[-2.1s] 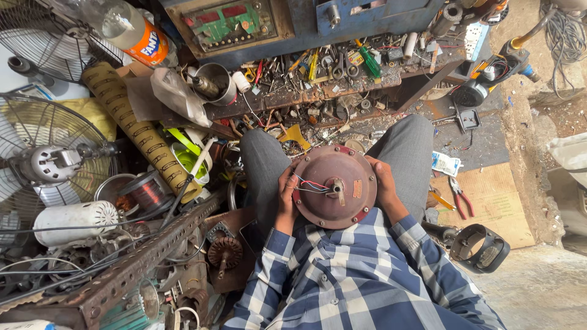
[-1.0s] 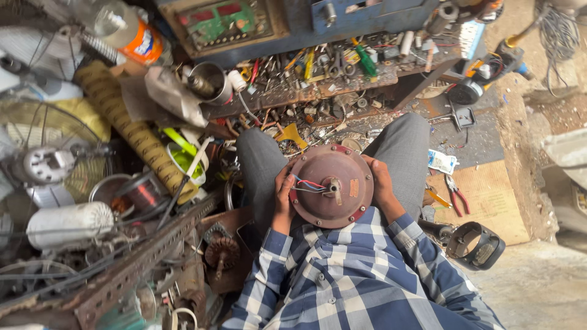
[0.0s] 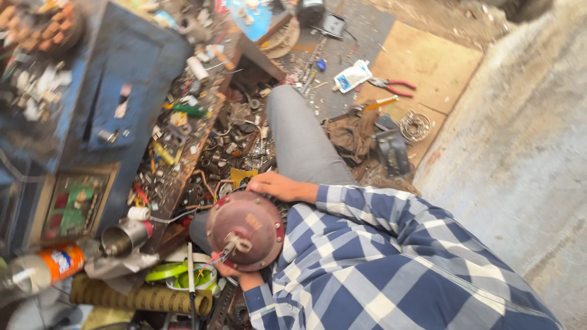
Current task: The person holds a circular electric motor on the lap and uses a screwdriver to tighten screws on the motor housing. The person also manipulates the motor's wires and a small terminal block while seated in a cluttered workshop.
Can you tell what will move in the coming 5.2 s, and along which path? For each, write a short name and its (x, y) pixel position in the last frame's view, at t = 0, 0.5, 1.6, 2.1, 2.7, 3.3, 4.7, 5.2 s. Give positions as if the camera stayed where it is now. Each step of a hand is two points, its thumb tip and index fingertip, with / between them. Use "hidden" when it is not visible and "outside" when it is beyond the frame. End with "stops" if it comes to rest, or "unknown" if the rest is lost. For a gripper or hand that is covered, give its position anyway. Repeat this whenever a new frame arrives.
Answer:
round maroon fan motor with wires: (245, 231) (243, 236) (256, 239) (253, 237) (253, 234) (253, 233) (244, 234) (241, 235)
left hand: (213, 256)/(216, 235) (204, 256)/(208, 235) (227, 265)/(226, 244) (224, 262)/(220, 241) (221, 261)/(222, 238) (218, 261)/(214, 241) (206, 273)/(205, 248) (204, 273)/(201, 250)
right hand: (253, 186)/(249, 193) (256, 190)/(256, 197) (260, 198)/(252, 199) (258, 193)/(251, 196) (257, 188)/(250, 192) (259, 184)/(251, 187) (248, 183)/(241, 188) (244, 183)/(237, 187)

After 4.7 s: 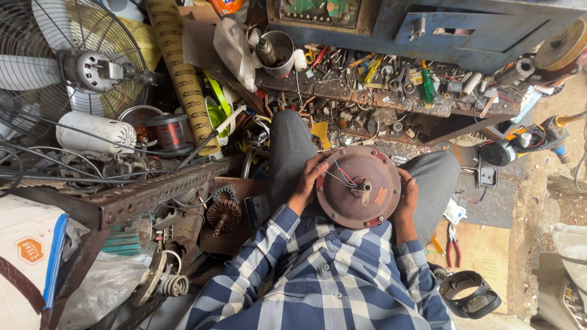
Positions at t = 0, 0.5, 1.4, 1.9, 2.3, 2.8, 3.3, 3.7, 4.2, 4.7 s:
right hand: (414, 180)/(392, 169) (414, 177)/(392, 166) (412, 173)/(391, 163) (360, 201)/(349, 188) (370, 190)/(354, 182) (357, 182)/(361, 184) (369, 186)/(358, 183) (368, 185)/(362, 185) (362, 193)/(373, 172) (364, 192)/(358, 189)

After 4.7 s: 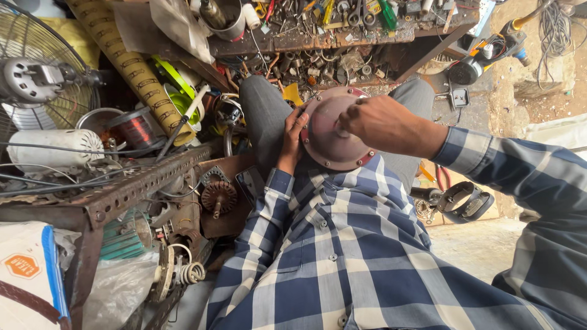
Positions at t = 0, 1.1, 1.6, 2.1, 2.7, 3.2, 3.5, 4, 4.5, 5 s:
round maroon fan motor with wires: (338, 129) (334, 132) (340, 135) (340, 140) stops
left hand: (304, 114)/(313, 104) (301, 120)/(309, 107) (304, 123)/(312, 109) (304, 128)/(310, 116) (300, 128)/(311, 115) (301, 127)/(311, 115) stops
right hand: (345, 127)/(339, 126) (340, 128)/(373, 124) (406, 112)/(397, 119) (385, 127)/(374, 118) stops

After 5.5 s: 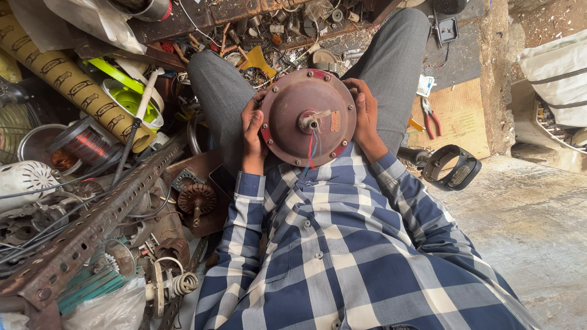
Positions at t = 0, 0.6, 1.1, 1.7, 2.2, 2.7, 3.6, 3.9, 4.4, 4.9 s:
left hand: (259, 111)/(268, 93) (259, 112)/(269, 93) (259, 113)/(269, 93) (256, 113)/(265, 93) (255, 110)/(265, 91) (249, 108)/(252, 90) (253, 110)/(262, 91) stops
right hand: (361, 94)/(344, 85) (361, 94)/(343, 86) (360, 95)/(343, 86) (358, 93)/(357, 74) (309, 147)/(311, 104) (306, 145)/(313, 103) (314, 143)/(311, 104) (324, 124)/(336, 92) (349, 105)/(347, 100) (349, 117)/(337, 108)

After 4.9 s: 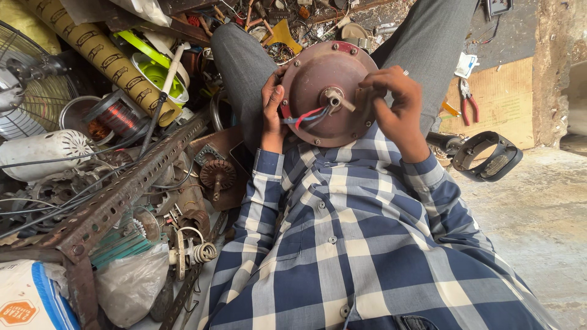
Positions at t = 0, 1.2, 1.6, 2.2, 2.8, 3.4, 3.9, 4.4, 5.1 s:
round maroon fan motor with wires: (330, 93) (337, 98) (338, 93) (347, 92) (335, 91) (332, 86) (336, 92) (335, 94) (336, 99)
green-handled screwdriver with yellow shaft sleeve: hidden hidden hidden hidden hidden hidden outside outside (479, 79)
left hand: (279, 86)/(290, 67) (291, 73)/(297, 61) (291, 72)/(305, 62) (317, 124)/(326, 87) (307, 130)/(293, 74) (288, 80)/(294, 64) (290, 82)/(295, 65) (290, 80)/(295, 64) (298, 73)/(303, 61)
right hand: (378, 96)/(365, 85) (396, 75)/(392, 63) (393, 77)/(378, 66) (421, 101)/(377, 75) (412, 96)/(367, 72) (404, 67)/(376, 34) outside outside outside/(545, 83)

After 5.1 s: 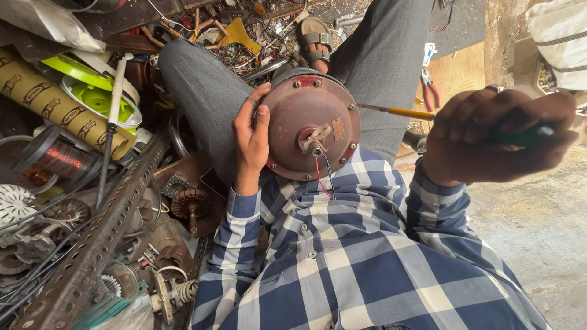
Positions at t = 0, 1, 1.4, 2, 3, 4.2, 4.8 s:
round maroon fan motor with wires: (307, 127) (307, 127) (308, 126) (305, 122) (283, 116) (276, 115) (276, 117)
green-handled screwdriver with yellow shaft sleeve: (454, 121) (425, 126) (394, 127) (360, 123) (377, 128) (349, 117) (349, 123)
left hand: (263, 106)/(267, 88) (268, 107)/(267, 89) (270, 107)/(267, 88) (266, 103)/(265, 91) (254, 108)/(255, 97) (248, 110)/(249, 98) (248, 115)/(249, 103)
right hand: (571, 142)/(515, 124) (516, 165)/(480, 124) (445, 159)/(433, 123) (425, 198)/(441, 184) (394, 169)/(415, 180) (367, 177)/(388, 188) (373, 157)/(393, 167)

